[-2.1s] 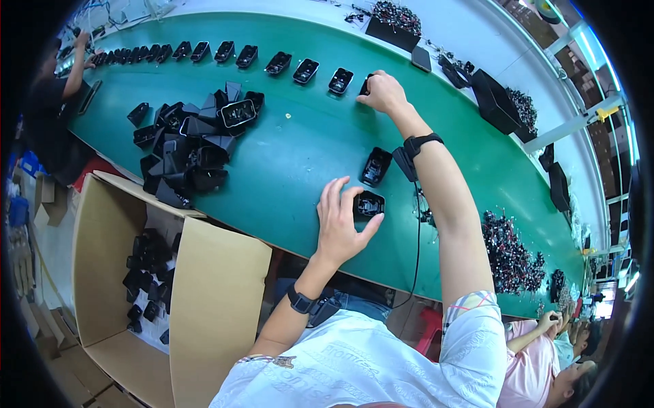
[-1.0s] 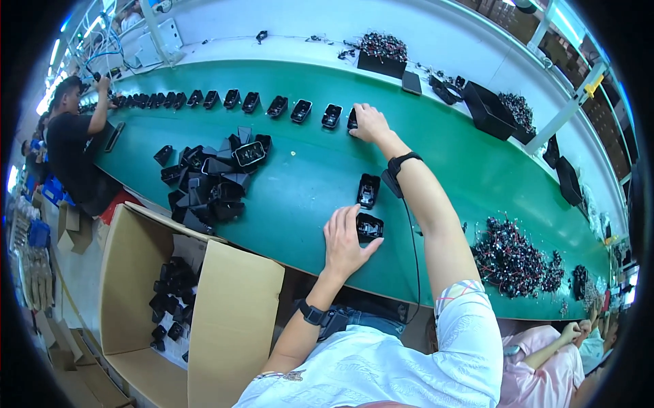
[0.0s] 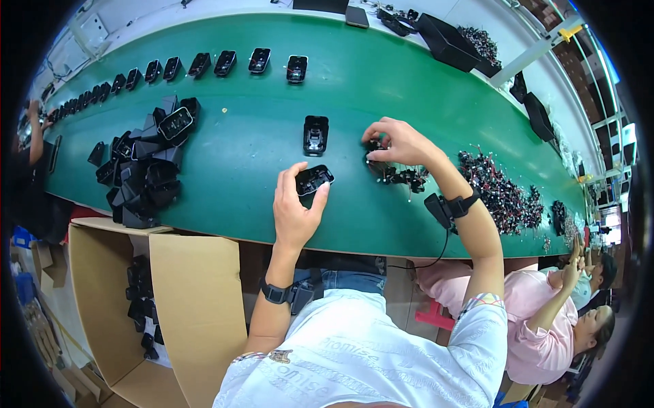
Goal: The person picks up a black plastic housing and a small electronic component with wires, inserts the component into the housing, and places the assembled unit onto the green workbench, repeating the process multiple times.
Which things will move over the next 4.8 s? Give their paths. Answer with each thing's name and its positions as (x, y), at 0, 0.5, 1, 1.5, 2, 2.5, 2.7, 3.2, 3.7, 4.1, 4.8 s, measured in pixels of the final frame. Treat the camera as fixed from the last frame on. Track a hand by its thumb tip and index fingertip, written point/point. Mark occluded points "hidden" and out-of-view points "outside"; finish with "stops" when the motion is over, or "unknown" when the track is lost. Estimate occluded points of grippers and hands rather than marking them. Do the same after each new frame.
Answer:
black plastic housing: (314, 180) (313, 183) (323, 215) (331, 226) (338, 224) (335, 213) (343, 211) (352, 213) (351, 202) (322, 70) (300, 75)
small wired electronic component: (376, 149) (369, 148) (354, 214) (353, 240) (338, 243) (347, 224) hidden hidden hidden hidden hidden
left hand: (325, 186)/(304, 164) (326, 192)/(296, 161) (320, 233)/(327, 182) (315, 242)/(340, 199) (316, 235)/(345, 201) (336, 216)/(338, 192) (353, 209)/(347, 190) (370, 201)/(364, 203) (344, 189)/(346, 205) (315, 185)/(315, 185) (315, 186)/(315, 182)
right hand: (372, 152)/(368, 136) (376, 161)/(368, 147) (360, 229)/(357, 210) (358, 244)/(360, 231) (341, 246)/(351, 241) (346, 247)/(350, 224) (356, 245)/(361, 227) (369, 244)/(372, 225) (394, 223)/(361, 195) (327, 88)/(333, 74) (332, 90)/(330, 74)

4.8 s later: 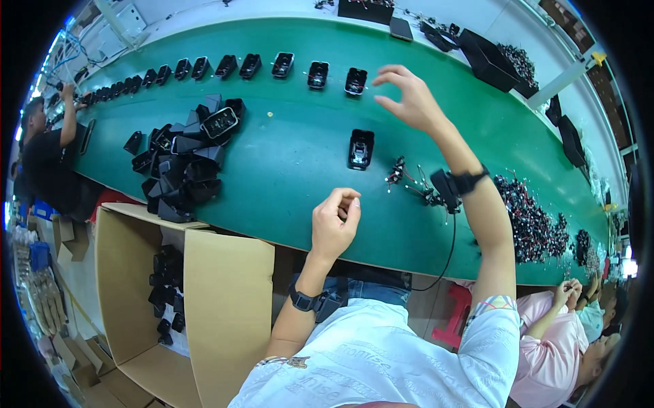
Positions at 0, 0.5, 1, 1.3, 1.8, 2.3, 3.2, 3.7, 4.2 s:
black plastic housing: (361, 149) (364, 163) (349, 192) (353, 193) (355, 194) (371, 219) (376, 240) (386, 235) (403, 215)
small wired electronic component: hidden (394, 185) (399, 193) (397, 194) (398, 181) (397, 221) (376, 251) (396, 250) hidden
left hand: (356, 199)/(356, 195) (365, 184)/(366, 144) (363, 209)/(342, 172) (365, 209)/(344, 175) (367, 210)/(346, 176) (381, 243)/(360, 198) (380, 268)/(360, 208) (391, 263)/(381, 213) (404, 235)/(397, 197)
right hand: (379, 104)/(378, 88) (395, 186)/(401, 171) (411, 195)/(409, 183) (394, 201)/(392, 186) (400, 186)/(399, 172) (395, 234)/(403, 222) (384, 255)/(388, 249) (388, 271)/(393, 245) (428, 216)/(395, 206)

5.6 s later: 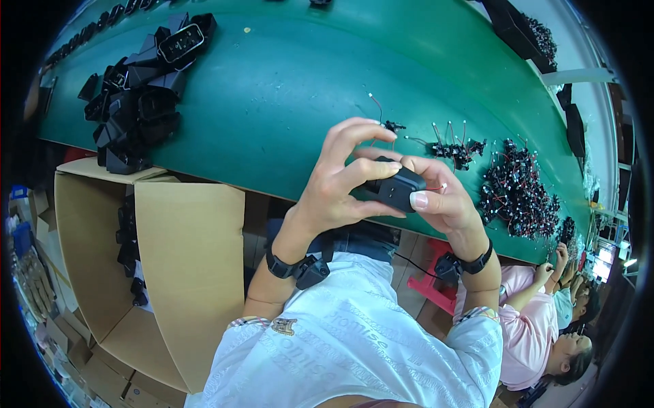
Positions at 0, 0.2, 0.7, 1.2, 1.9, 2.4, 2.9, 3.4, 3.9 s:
black plastic housing: (396, 186) (415, 60) (380, 1) outside stops
black plastic housing: (182, 43) (182, 43) (182, 43) (182, 43) (193, 47) (336, 123) (349, 152) (335, 141) (343, 146)
small wired electronic component: (392, 128) (392, 128) (392, 128) (392, 128) (419, 133) (409, 136) (408, 142) (399, 139) (404, 132)
left hand: (400, 208)/(396, 161) (378, 159)/(357, 123) (350, 141)/(344, 126) (351, 139)/(345, 126) (233, 44)/(220, 33) (349, 135)/(356, 108) (361, 160)/(370, 124) (342, 162)/(321, 105) (343, 167)/(336, 114)
right hand: (413, 201)/(398, 187) (390, 98)/(412, 84) (365, 21)/(379, 13) (384, 59)/(389, 38) (408, 127)/(411, 104) (415, 145)/(410, 130) (417, 157)/(414, 148) (425, 172)/(422, 159) (408, 142)/(395, 116)

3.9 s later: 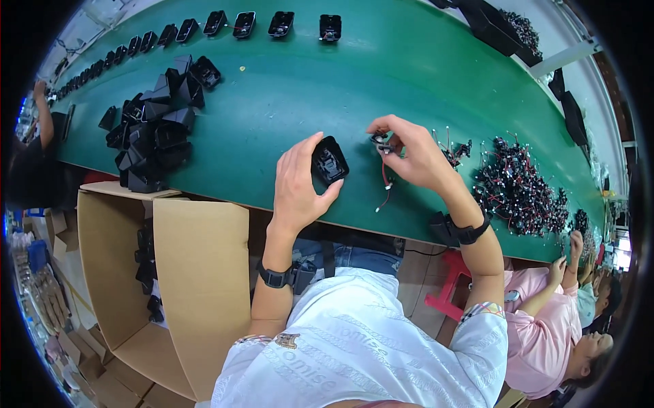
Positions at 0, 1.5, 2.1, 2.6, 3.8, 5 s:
black plastic housing: (329, 161) (357, 174) (364, 181) (363, 178) (369, 200) (355, 63)
small wired electronic component: (382, 142) (366, 186) (363, 194) (366, 189) (355, 206) hidden
left hand: (334, 181)/(320, 134) (366, 199)/(352, 133) (372, 216)/(360, 147) (380, 225)/(359, 137) (321, 199)/(384, 172) (314, 163)/(316, 161)
right hand: (389, 151)/(374, 129) (386, 203)/(378, 188) (375, 197)/(374, 187) (370, 197)/(373, 192) (363, 222)/(364, 202) (362, 83)/(360, 66)

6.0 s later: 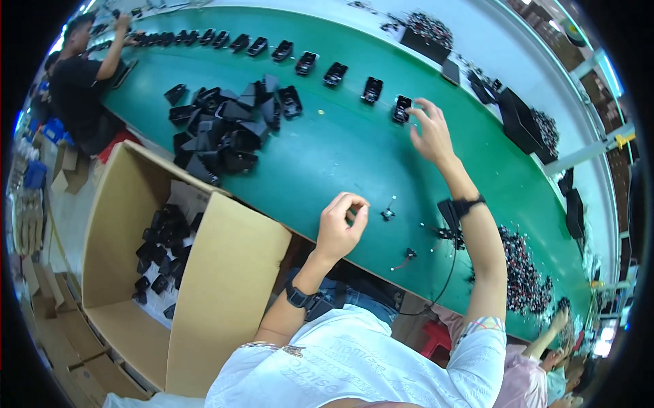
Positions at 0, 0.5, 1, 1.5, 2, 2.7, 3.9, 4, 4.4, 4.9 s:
black plastic housing: (290, 102) (286, 97) (350, 169) (355, 196) (384, 242) (396, 251) (417, 116) (414, 112) (409, 115) (409, 115)
small wired electronic component: (387, 214) (387, 214) (391, 226) (395, 226) (390, 247) (399, 263) hidden hidden hidden hidden
left hand: (363, 204)/(362, 201) (316, 116)/(305, 101) (367, 162)/(351, 134) (362, 211)/(362, 180) (378, 264)/(381, 203) (400, 277)/(401, 223) (381, 220)/(379, 203) (380, 219)/(378, 206) (379, 212)/(377, 201) (313, 124)/(286, 107)
right hand: (411, 128)/(408, 112) (405, 217)/(405, 202) (393, 227)/(393, 223) (401, 229)/(400, 224) (398, 253)/(398, 249) (401, 271)/(399, 261) (404, 124)/(415, 121) (404, 121)/(414, 118) (408, 122)/(418, 112) (409, 274)/(414, 250)

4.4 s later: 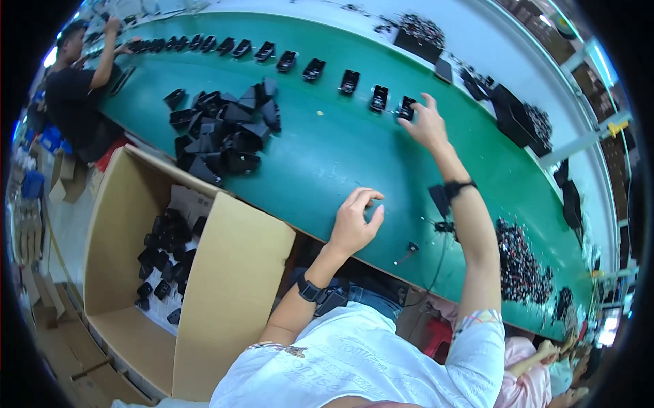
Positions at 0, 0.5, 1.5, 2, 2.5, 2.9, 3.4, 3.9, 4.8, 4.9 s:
black plastic housing: (271, 115) (269, 117) (368, 218) (397, 244) stops
small wired electronic component: (413, 248) (413, 248) (410, 251) (419, 249) (401, 253) (402, 254) (403, 257) (400, 252) stops
left hand: (378, 208)/(375, 197) (310, 125)/(283, 109) (367, 215)/(376, 195) (394, 268)/(402, 211) (394, 266)/(410, 221) stops
right hand: (402, 119)/(411, 109) (411, 267)/(414, 244) (411, 255)/(413, 242) (413, 259)/(418, 253) (397, 261)/(402, 254) (404, 263)/(409, 258) (409, 268)/(412, 261) (401, 264)/(405, 252) (400, 263)/(404, 256) (400, 264)/(402, 257)

